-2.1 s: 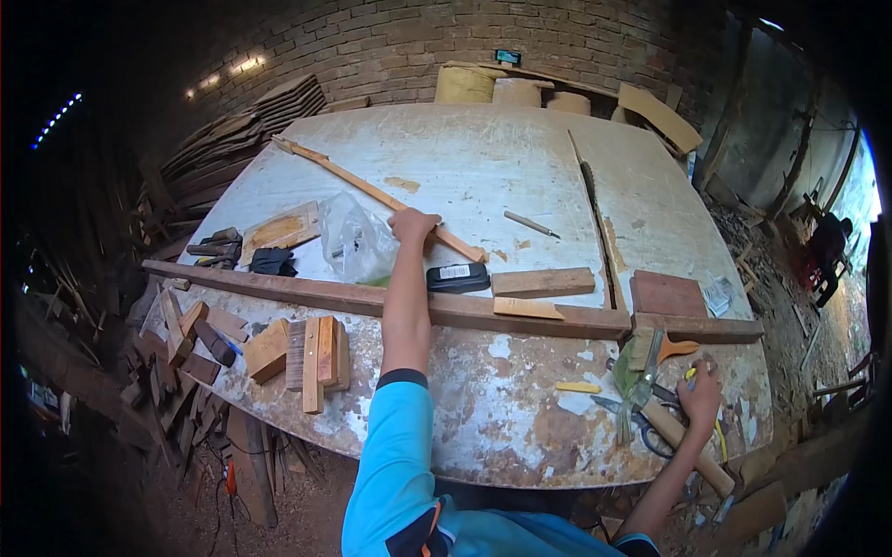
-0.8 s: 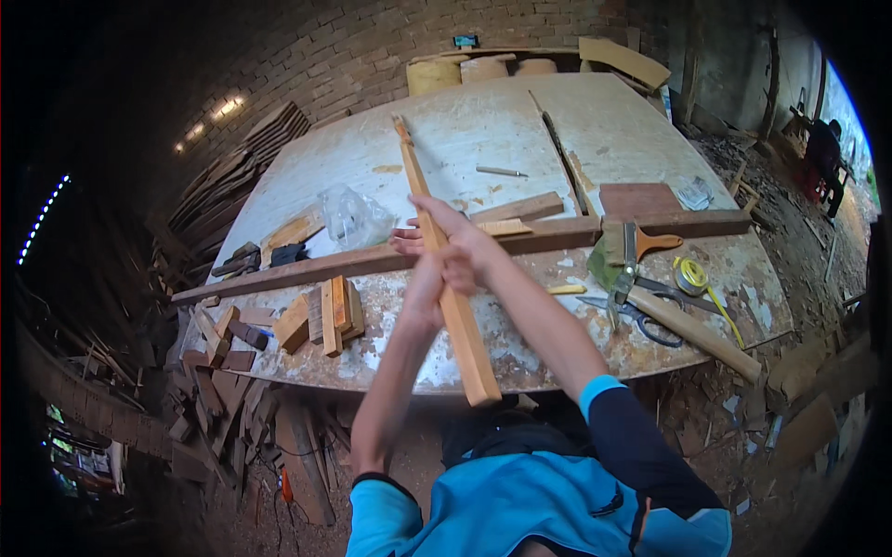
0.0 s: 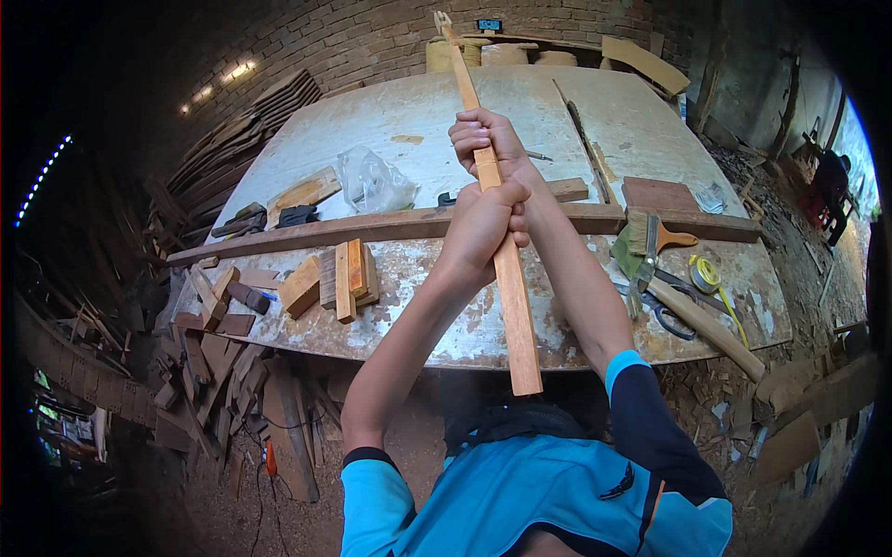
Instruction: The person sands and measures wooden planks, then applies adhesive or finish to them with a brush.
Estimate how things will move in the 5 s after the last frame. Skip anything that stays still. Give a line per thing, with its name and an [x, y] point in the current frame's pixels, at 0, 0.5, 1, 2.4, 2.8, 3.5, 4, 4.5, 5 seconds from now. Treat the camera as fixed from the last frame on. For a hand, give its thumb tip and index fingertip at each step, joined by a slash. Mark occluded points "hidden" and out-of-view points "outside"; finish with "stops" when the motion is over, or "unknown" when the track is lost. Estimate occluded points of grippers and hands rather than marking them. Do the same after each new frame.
long light wooden strip with forked end: [486, 164] [473, 187] [498, 185] [521, 275] [513, 298] [494, 354] [499, 328] [491, 318] [487, 318]
left hand: [526, 187]/[516, 192] [506, 264]/[499, 251] [436, 402]/[436, 379] [301, 342]/[294, 331] [297, 339]/[293, 323] [281, 362]/[282, 348] [292, 357]/[292, 338] [297, 352]/[298, 335] [283, 378]/[283, 359]
right hand: [459, 110]/[480, 123] [483, 91]/[473, 105] [558, 110]/[518, 101] [631, 207]/[605, 223] [595, 264]/[598, 245] [565, 343]/[561, 316] [544, 316]/[545, 300] [554, 307]/[552, 296] [565, 335]/[564, 330]

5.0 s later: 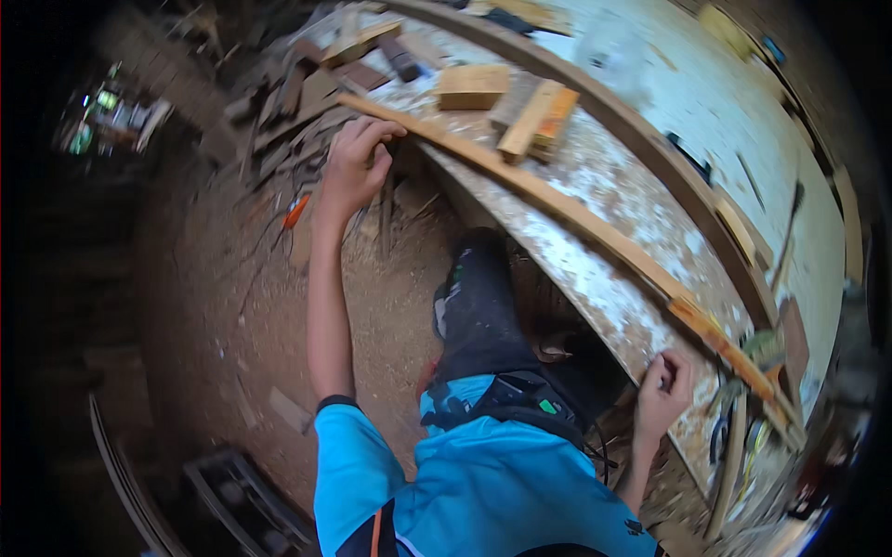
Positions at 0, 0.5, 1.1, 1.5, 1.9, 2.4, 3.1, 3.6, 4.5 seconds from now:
long light wooden strip with forked end: [627, 252] [627, 252] [627, 252] [627, 252] [627, 252] [627, 252] [627, 252] [627, 252] [651, 281]
left hand: [379, 158]/[396, 140] [362, 340]/[364, 342] [408, 284]/[403, 293] [406, 304]/[408, 308] [342, 251]/[346, 244] [414, 157]/[419, 169] [697, 283]/[688, 287] [685, 298]/[682, 292] [675, 290]/[703, 287]
right hand: [660, 359]/[663, 354] [535, 270]/[519, 228] [507, 188]/[484, 171] [512, 225]/[507, 201] [463, 223]/[468, 205] [457, 265]/[465, 255] [668, 386]/[673, 385] stops

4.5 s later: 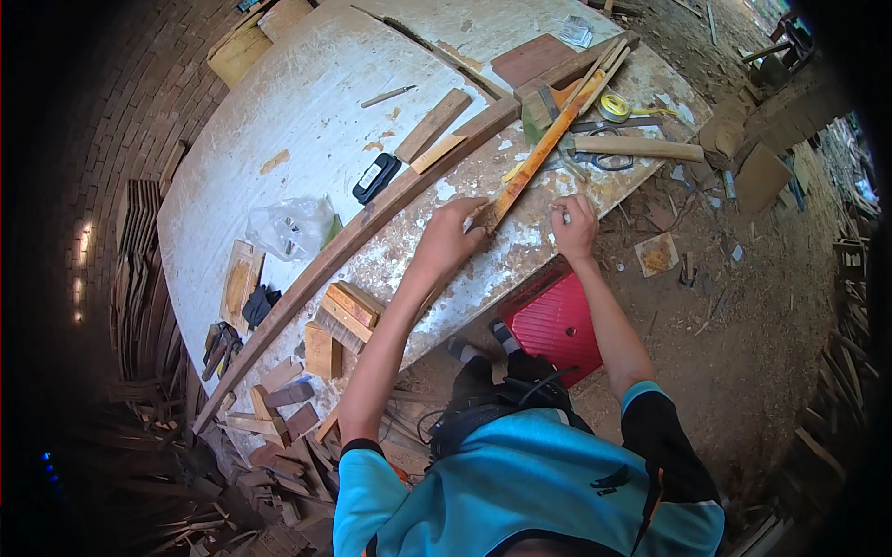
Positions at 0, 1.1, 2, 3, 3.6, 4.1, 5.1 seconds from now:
left hand: [481, 230]/[480, 199] [479, 257]/[469, 253] [478, 257]/[471, 251] [478, 258]/[468, 251] [477, 263]/[471, 249] [478, 262]/[474, 253] [470, 260]/[467, 256]
right hand: [560, 210]/[559, 206] [503, 256]/[492, 218] [501, 254]/[493, 213] [500, 283]/[481, 251] [530, 231]/[524, 190] [518, 262]/[508, 226] [486, 272]/[479, 253]

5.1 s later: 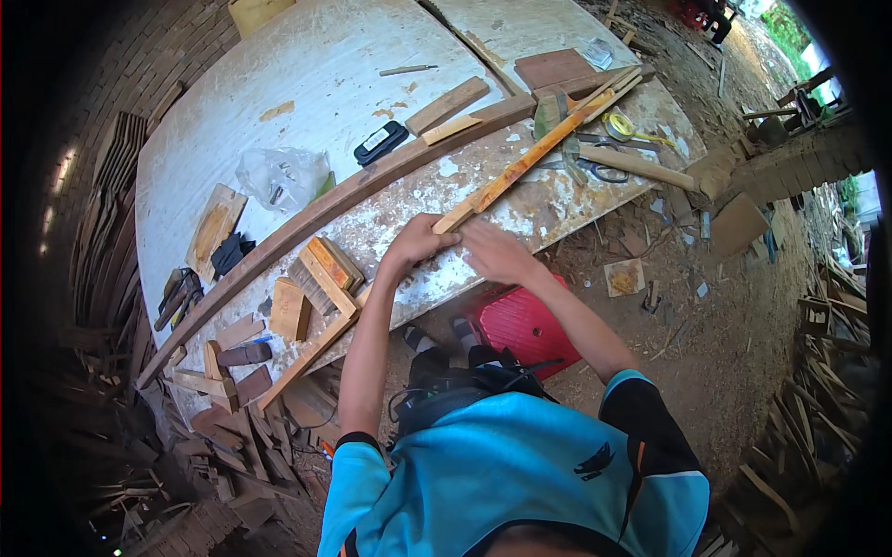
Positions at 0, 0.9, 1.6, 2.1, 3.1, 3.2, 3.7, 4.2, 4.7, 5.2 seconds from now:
right hand: [473, 254]/[468, 235] [468, 300]/[460, 265] [465, 278]/[463, 252] [465, 310]/[452, 282] [486, 261]/[470, 245] [486, 267]/[470, 251] [497, 267]/[482, 252] [491, 263]/[489, 233] [484, 265]/[469, 255] [487, 263]/[484, 261]

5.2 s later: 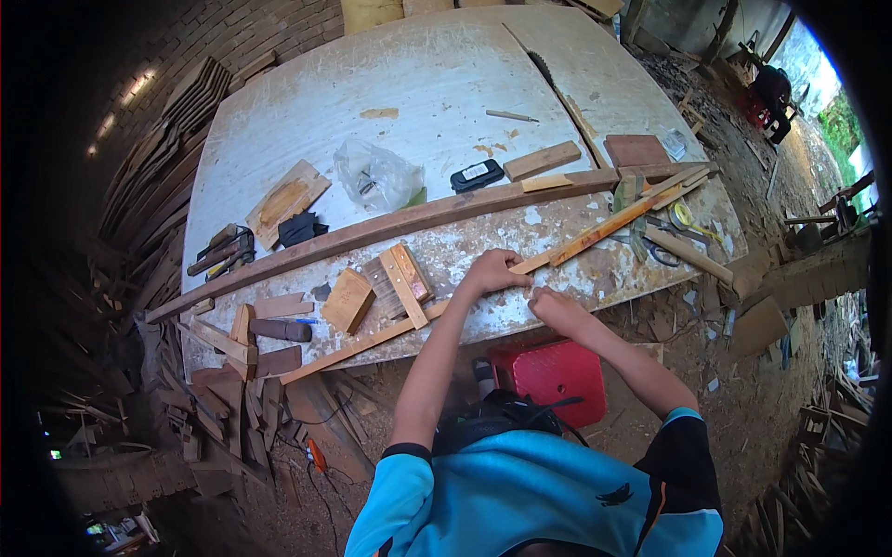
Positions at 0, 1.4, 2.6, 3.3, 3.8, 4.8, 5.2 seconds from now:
right hand: [543, 312]/[540, 309] [568, 259]/[563, 247] [578, 287]/[581, 261] [533, 314]/[522, 292] [550, 319]/[546, 301] [532, 308]/[531, 309] [537, 308]/[536, 307]

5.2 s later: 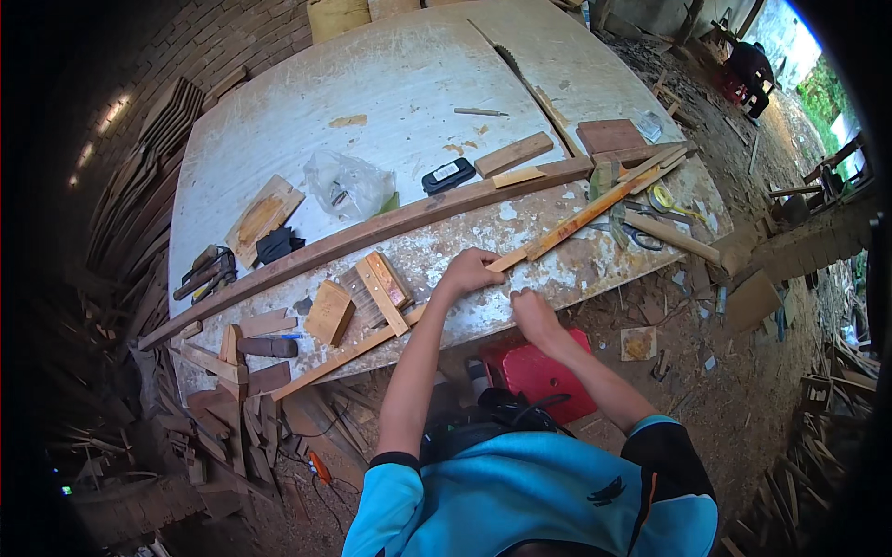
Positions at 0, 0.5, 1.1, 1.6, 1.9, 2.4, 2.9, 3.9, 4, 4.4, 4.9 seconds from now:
long light wooden strip with forked end: [498, 266] [498, 265] [497, 265] [497, 265] [496, 264] [496, 266] [497, 267] [457, 287] stops
left hand: [501, 281]/[502, 265] [500, 281]/[501, 265] [501, 281]/[502, 267] [500, 279]/[501, 264] [501, 280]/[502, 264] [500, 280]/[501, 265] [506, 281]/[502, 266] [574, 398]/[583, 381] [571, 436]/[580, 419] [557, 504]/[559, 492] [519, 436]/[521, 425]
right hand: [520, 303]/[519, 303] [548, 236]/[548, 233] [551, 247]/[543, 234] [559, 265]/[543, 236] [557, 267]/[540, 236] [550, 274]/[530, 246] [584, 304]/[589, 268] outside outside outside outside

